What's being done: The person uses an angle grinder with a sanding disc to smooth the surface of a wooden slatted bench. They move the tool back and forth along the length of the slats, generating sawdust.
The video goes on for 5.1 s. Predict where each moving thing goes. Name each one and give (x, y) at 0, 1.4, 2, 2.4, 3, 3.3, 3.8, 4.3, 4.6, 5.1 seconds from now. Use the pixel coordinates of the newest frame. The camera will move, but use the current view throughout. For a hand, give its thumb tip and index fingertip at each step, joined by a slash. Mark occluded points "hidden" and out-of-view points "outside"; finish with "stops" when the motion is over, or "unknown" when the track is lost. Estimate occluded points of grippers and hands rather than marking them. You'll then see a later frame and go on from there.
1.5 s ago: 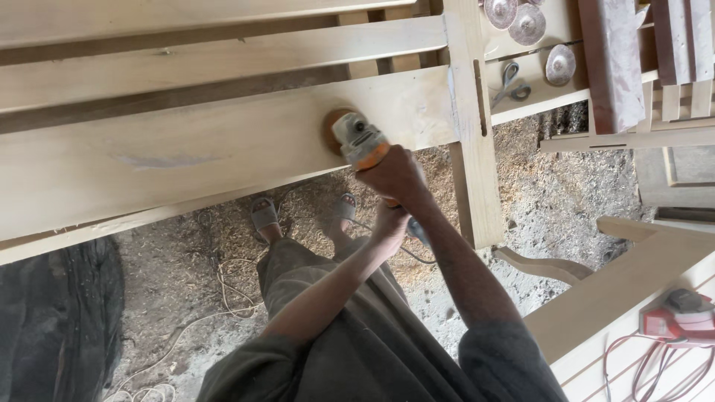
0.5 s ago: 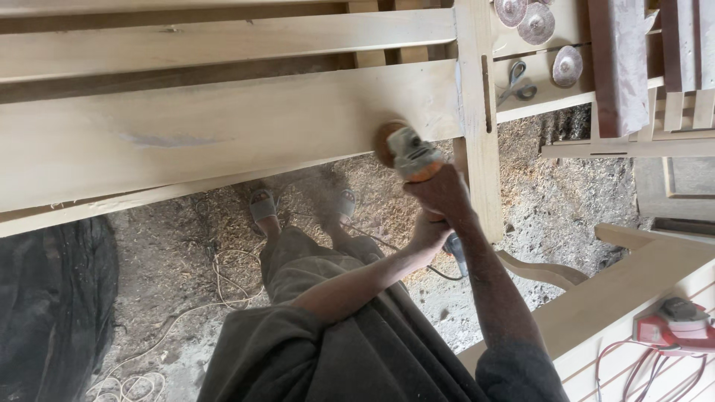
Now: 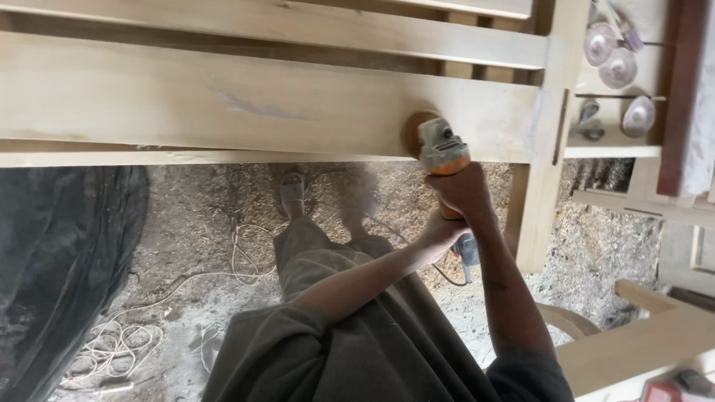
orange and grey angle grinder: (447, 164) (438, 149) (326, 161) (426, 172) (379, 135) (333, 130) (449, 146) (351, 121) (339, 108) (436, 111)
left hand: (482, 222)/(474, 210) (464, 216)/(459, 205) (379, 213)/(376, 206) (450, 234)/(447, 232) (415, 198)/(413, 190) (376, 189)/(374, 180) (461, 216)/(457, 209) (394, 182)/(391, 178) (389, 169)/(386, 163) (475, 175)/(470, 170)
right hand: (429, 181)/(444, 173) (415, 167)/(431, 158) (317, 181)/(329, 172) (406, 187)/(418, 181) (361, 154)/(379, 145) (319, 150)/(336, 145) (426, 164)/(437, 157) (334, 142)/(349, 133) (324, 131)/(342, 126) (423, 132)/(434, 128)

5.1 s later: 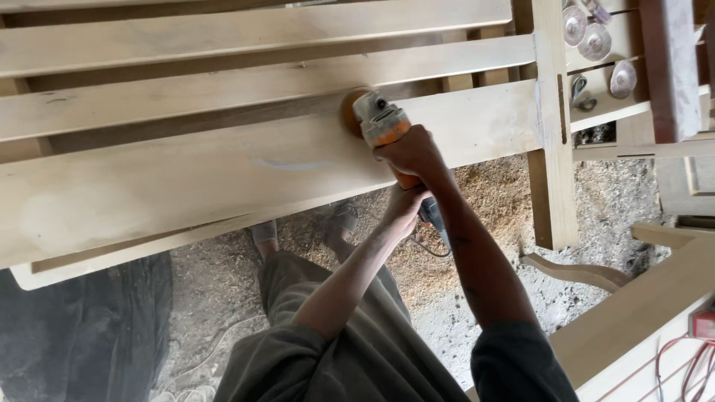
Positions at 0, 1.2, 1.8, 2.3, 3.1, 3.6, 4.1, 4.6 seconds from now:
orange and grey angle grinder: (390, 133) (327, 151) (452, 132) (317, 151) (239, 185) (162, 195) (168, 189) (110, 202)
left hand: (440, 188)/(434, 182) (379, 205)/(376, 200) (475, 203)/(470, 196) (368, 209)/(365, 197) (304, 236)/(289, 216) (233, 233)/(230, 226) (215, 238)/(217, 232) (162, 247)/(169, 237)
right hand: (381, 156)/(391, 149) (315, 177)/(330, 166) (431, 150)/(437, 144) (304, 178)/(318, 165) (219, 220)/(229, 204) (137, 231)/(160, 217) (148, 213)/(169, 201) (86, 225)/(112, 213)

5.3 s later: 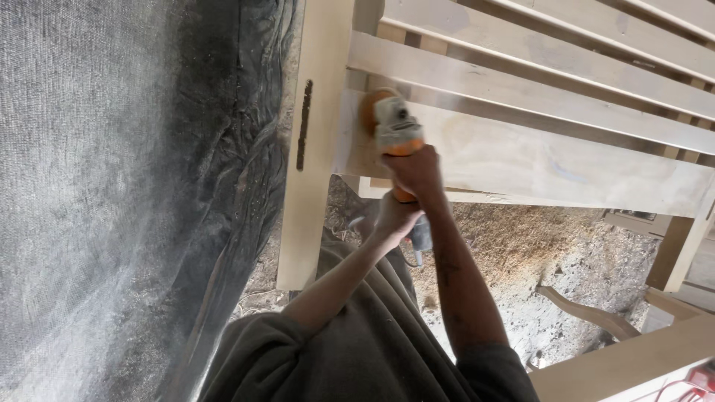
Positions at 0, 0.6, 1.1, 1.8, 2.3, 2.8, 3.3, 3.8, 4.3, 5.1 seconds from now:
orange and grey angle grinder: (402, 145) (401, 152) (391, 150) (430, 149) (498, 161) (542, 173) (571, 174) (405, 133) (498, 157) (554, 188)
left hand: (433, 202)/(422, 195) (429, 209)/(420, 203) (416, 211)/(409, 204) (455, 206)/(449, 200) (510, 219)/(499, 212) (555, 230)/(542, 226) (564, 236)/(554, 229) (447, 190)/(438, 183) (521, 215)/(508, 211) (552, 252)/(543, 243)
right hand: (386, 159)/(398, 156) (382, 165)/(395, 161) (370, 165)/(385, 163) (416, 165)/(429, 165) (489, 174)/(497, 176) (530, 186)/(536, 185) (551, 181)/(551, 178) (395, 151)/(412, 144) (478, 173)/(492, 171) (534, 198)/(537, 194)

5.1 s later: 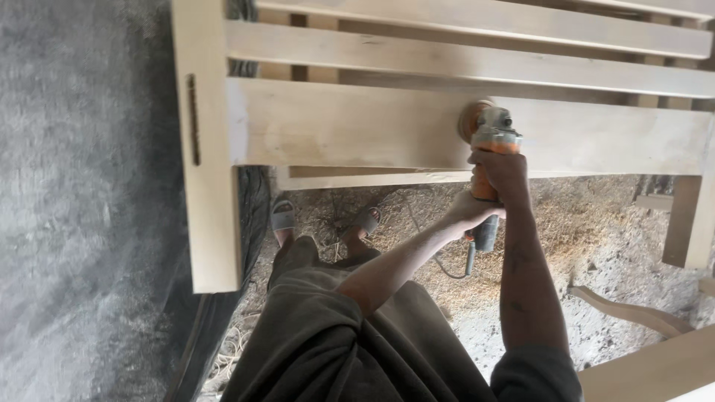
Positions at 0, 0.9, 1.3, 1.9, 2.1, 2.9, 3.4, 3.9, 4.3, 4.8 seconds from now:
orange and grey angle grinder: (495, 146) (285, 141) (340, 145) (332, 134) (292, 133) (311, 147) (318, 158) (294, 158) (303, 160) (312, 162)
left hand: (508, 216)/(501, 208) (346, 183)/(344, 177) (375, 201)/(371, 196) (366, 193)/(363, 189) (339, 182)/(340, 178) (354, 192)/(350, 185) (360, 202)/(359, 193) (343, 199)/(340, 190) (352, 206)/(351, 203) (357, 207)/(352, 199)
right hand: (473, 160)/(479, 156) (276, 167)/(302, 156) (325, 166)/(340, 158) (315, 156)/(331, 150) (297, 161)/(308, 146) (293, 168)/(312, 160) (305, 179)/(322, 169) (285, 180)/(302, 167) (289, 181)/(307, 168) (298, 183)/(315, 175)

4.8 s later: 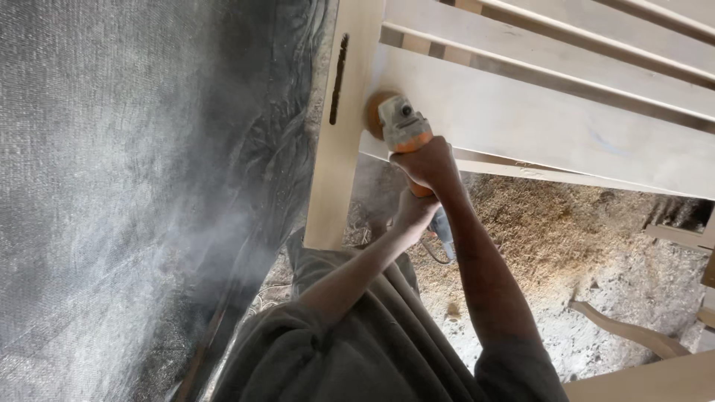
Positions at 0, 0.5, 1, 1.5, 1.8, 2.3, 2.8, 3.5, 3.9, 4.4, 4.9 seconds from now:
orange and grey angle grinder: (410, 141) (407, 151) (391, 139) (472, 174) (530, 191) (486, 146) (506, 164) (608, 188) (512, 150) (435, 145) (436, 143)
left hand: (450, 192)/(440, 184) (452, 196)/(441, 188) (438, 193)/(433, 190) (506, 227)/(503, 224) (548, 245)/(540, 243) (500, 206)/(498, 209) (525, 220)/(523, 218) (606, 246)/(594, 239) (528, 208)/(519, 203) (475, 200)/(467, 195) (459, 204)/(452, 201)
right hand: (394, 160)/(410, 154) (394, 169)/(406, 160) (380, 159)/(390, 156) (461, 190)/(469, 180) (515, 201)/(526, 199) (475, 156)/(475, 157) (502, 177)/(510, 178) (592, 199)/(600, 197) (497, 167)/(509, 166) (420, 162)/(434, 156) (418, 158)/(428, 157)

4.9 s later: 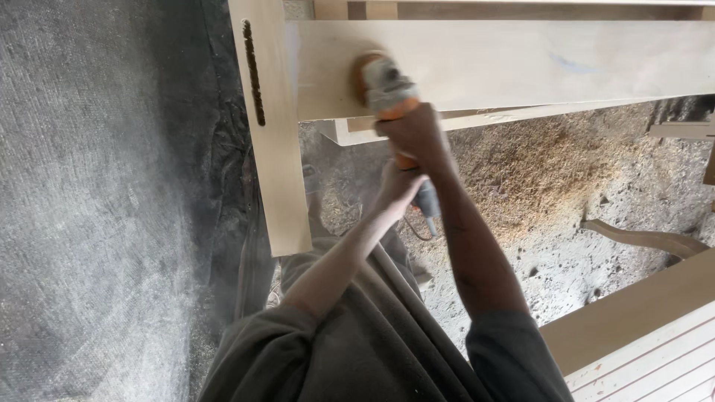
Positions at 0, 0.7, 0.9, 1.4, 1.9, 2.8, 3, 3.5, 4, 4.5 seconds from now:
orange and grey angle grinder: (397, 107) (495, 88) (440, 78) (453, 84) (416, 63) (516, 75) (546, 82) (558, 72) (432, 58) (325, 67)
left hand: (434, 167)/(427, 165) (503, 161)/(493, 155) (459, 154)/(453, 151) (483, 153)/(477, 154) (448, 139)/(443, 139) (548, 136)/(533, 138) (569, 146)/(551, 143) (564, 146)/(551, 144) (460, 132)/(451, 129) (374, 126)/(373, 126)
right hand: (381, 128)/(393, 124) (470, 107)/(479, 102) (418, 96)/(427, 93) (434, 106)/(430, 106) (398, 90)/(406, 80) (494, 98)/(507, 94) (522, 101)/(530, 97) (532, 90)/(534, 86) (412, 81)/(429, 77) (316, 96)/(343, 86)

